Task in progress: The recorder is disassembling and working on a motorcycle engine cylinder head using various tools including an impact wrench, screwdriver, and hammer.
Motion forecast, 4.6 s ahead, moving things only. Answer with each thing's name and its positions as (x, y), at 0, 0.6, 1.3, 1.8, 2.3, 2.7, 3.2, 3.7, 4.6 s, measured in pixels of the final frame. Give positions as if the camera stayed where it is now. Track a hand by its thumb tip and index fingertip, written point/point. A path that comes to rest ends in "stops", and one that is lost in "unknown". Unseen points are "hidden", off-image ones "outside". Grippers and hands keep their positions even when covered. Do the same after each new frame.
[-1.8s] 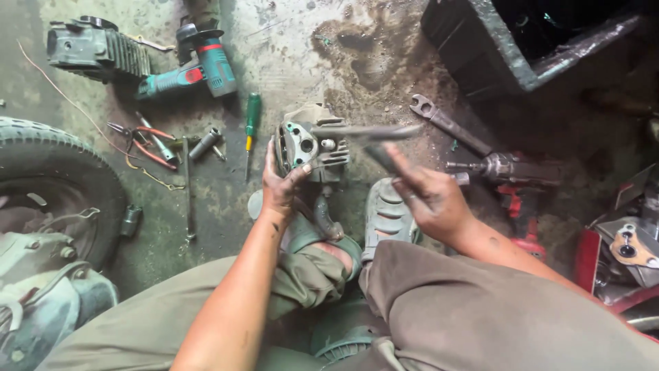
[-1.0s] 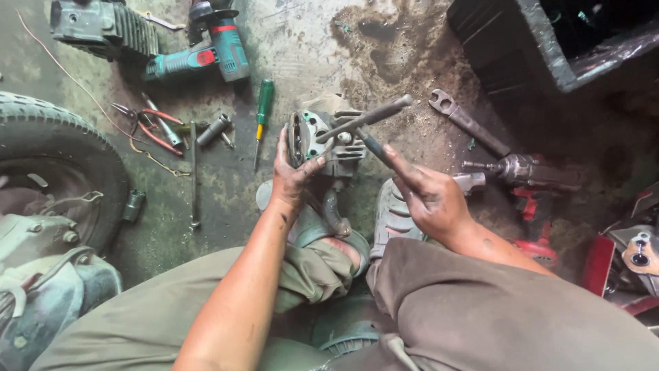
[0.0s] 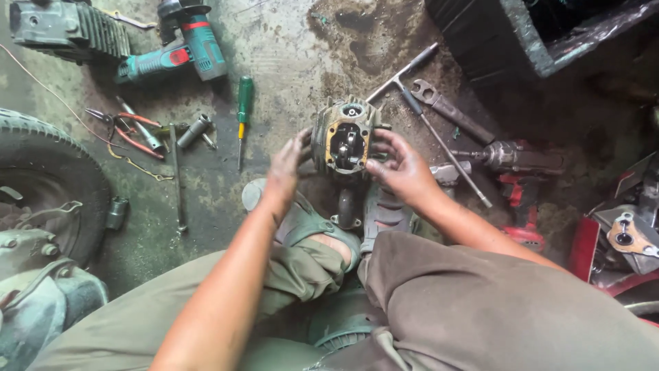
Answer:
motorcycle cylinder head: (346, 141) (355, 145) (361, 140) (361, 140) (346, 140) (338, 139) (324, 140) (215, 363) outside
short metal camshaft: hidden hidden (451, 166) (595, 239) hidden hidden hidden hidden hidden
left hand: (319, 153)/(305, 121) (320, 150)/(323, 143) (438, 185)/(441, 138) (310, 132)/(305, 116) (336, 156)/(316, 127) (328, 146)/(309, 124) (292, 140)/(284, 125) (90, 281)/(118, 214) outside
right hand: (368, 168)/(375, 134) (376, 163)/(382, 129) (462, 180)/(464, 156) (602, 247)/(611, 239) (548, 209)/(551, 202) (362, 168)/(365, 143) (444, 196)/(444, 179) outside (476, 165)/(466, 128)

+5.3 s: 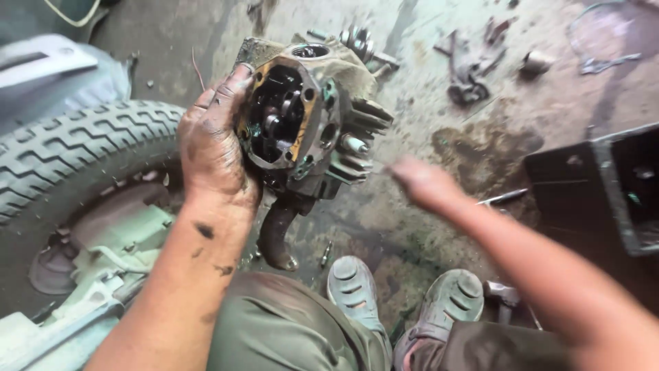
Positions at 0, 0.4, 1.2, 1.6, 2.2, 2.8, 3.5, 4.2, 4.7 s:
motorcycle cylinder head: (307, 115) (410, 187) (499, 257) (496, 254) (467, 220) (440, 196) (452, 215) (490, 249) (466, 245)
green-handled screwdriver: (383, 165) (490, 170) (550, 222) (555, 236) (561, 252) (556, 238) outside (614, 282) (581, 281)
left hand: (246, 72)/(254, 64) (312, 82)/(324, 75) (454, 146)/(431, 101) (485, 165)/(456, 107) (437, 104)/(407, 66) (340, 62)/(323, 39) (365, 84)/(337, 48) (434, 119)/(403, 80) (440, 141)/(417, 105)
right hand: (404, 182)/(389, 171) (557, 212)/(536, 171) (570, 274)/(565, 221) (531, 234)/(525, 215) (563, 273)/(554, 268) (588, 284)/(564, 246) (553, 251)/(559, 221) (479, 236)/(521, 201) (460, 238)/(499, 225)

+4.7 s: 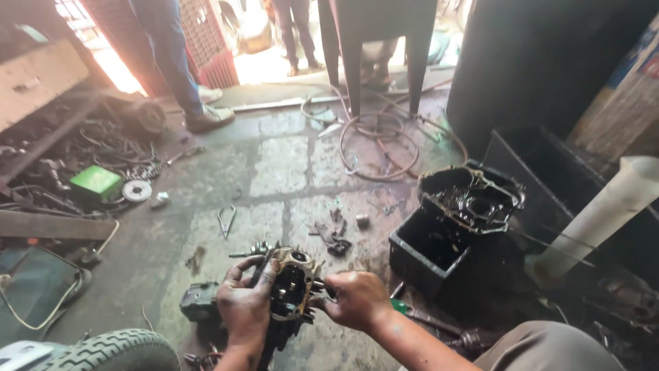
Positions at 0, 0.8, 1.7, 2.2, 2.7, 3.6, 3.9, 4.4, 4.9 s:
motorcycle cylinder head: (289, 289) (282, 275) (288, 280) (298, 280) (250, 283) (323, 289) (340, 278) (296, 302) (297, 297)
green-handled screwdriver: (376, 299) (391, 288) (384, 273) (388, 287) (397, 274) (392, 368) (407, 363) (433, 255) (354, 311)
left hand: (273, 262)/(264, 256) (254, 246)/(244, 249) (261, 255)/(250, 255) (274, 254)/(261, 255) (226, 259)/(213, 271) (287, 253)/(295, 250) (298, 264)/(305, 250) (242, 311)/(268, 295) (246, 310)/(260, 300)
right hand: (311, 303)/(328, 291) (343, 264)/(346, 269) (316, 274)/(330, 265) (312, 300)/(339, 280) (378, 275)/(404, 289) (364, 301)/(345, 318) (391, 301)/(359, 296) (421, 238)/(410, 243) (368, 322)/(350, 300)

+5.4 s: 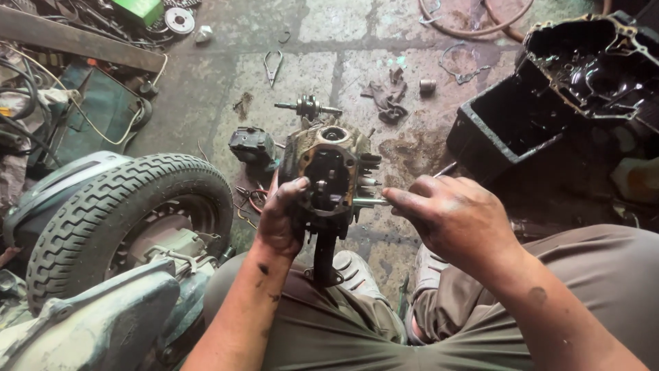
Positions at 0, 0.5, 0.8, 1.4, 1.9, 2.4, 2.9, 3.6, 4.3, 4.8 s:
motorcycle cylinder head: (327, 177) (342, 184) (346, 185) (304, 173) (321, 184) (325, 188) (329, 190) (329, 189) (342, 195) (341, 195)
green-handled screwdriver: (389, 203) (439, 213) (446, 216) (453, 220) (456, 217) (454, 216) (455, 219) (460, 214) (433, 227) (396, 227)
left hand: (300, 181)/(311, 158) (326, 185)/(316, 157) (328, 189)/(317, 156) (262, 183)/(280, 165) (283, 191)/(305, 174) (289, 200)/(306, 195) (304, 199)/(320, 185) (305, 203)/(307, 172) (320, 201)/(319, 173) (323, 203)/(313, 169)
right hand: (399, 213)/(385, 194) (372, 221)/(378, 199) (365, 231)/(390, 216) (378, 206)/(379, 202) (369, 220)/(380, 212) (370, 226)/(381, 214) (369, 241)/(392, 223) (371, 231)/(415, 225) (376, 230)/(376, 214) (387, 232)/(387, 221)

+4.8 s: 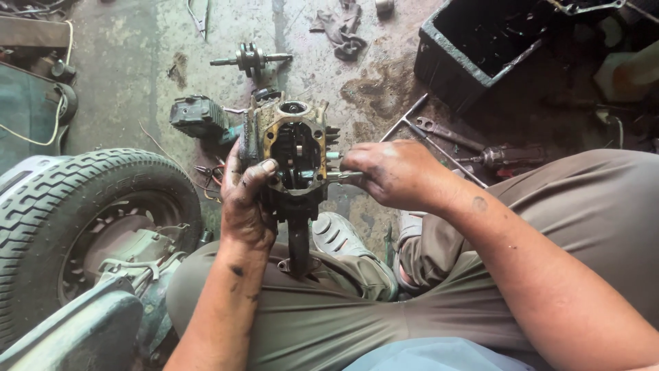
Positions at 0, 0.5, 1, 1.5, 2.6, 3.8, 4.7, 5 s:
motorcycle cylinder head: (291, 153) (293, 151) (291, 149) (298, 151) (258, 147) (335, 171) (338, 176) (339, 176)
green-handled screwdriver: (360, 176) (362, 173) (361, 170) (398, 180) hidden (353, 174) (380, 204) (376, 201)
left hand: (269, 166)/(253, 128) (273, 164)/(254, 128) (273, 162)/(253, 127) (280, 164)/(261, 128) (245, 161)/(219, 138) (337, 167)/(313, 164) (336, 177)/(323, 184) (337, 177)/(328, 187)
right hand: (351, 184)/(349, 171) (345, 182)/(335, 166) (348, 178)/(343, 164) (347, 182)/(343, 174) (292, 201)/(284, 157) (349, 189)/(351, 169) (345, 197)/(343, 192) (343, 196)/(343, 195)

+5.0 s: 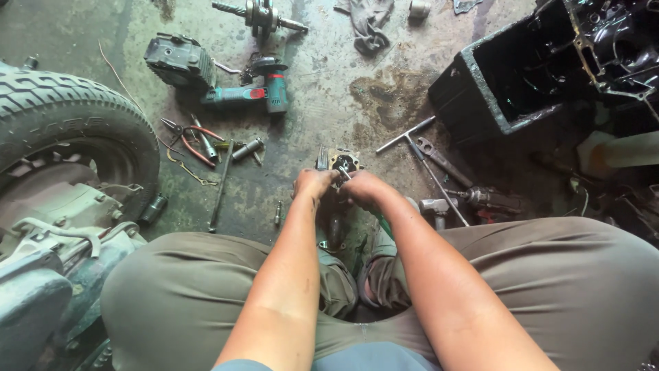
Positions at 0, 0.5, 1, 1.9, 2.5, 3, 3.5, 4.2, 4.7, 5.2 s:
green-handled screwdriver: (373, 208) (374, 206) (373, 199) (390, 198) (393, 194) (570, 76) (425, 193) (413, 194) (414, 193) (428, 191)
left hand: (338, 173)/(323, 179) (339, 175)/(323, 179) (341, 171)/(321, 175) (347, 168)/(329, 167) (340, 167)/(317, 164) (343, 172)/(324, 166) (341, 175)/(316, 154) (364, 193)/(363, 186) (358, 199)/(362, 186) (359, 188)/(359, 172)
right hand: (340, 194)/(338, 193) (342, 193)/(343, 195) (341, 200)/(347, 178) (353, 190)/(353, 177) (350, 188)/(355, 175) (495, 99)/(495, 92) (414, 195)/(409, 187) (374, 196)/(375, 189) (365, 197)/(374, 194) (412, 192)/(412, 183)

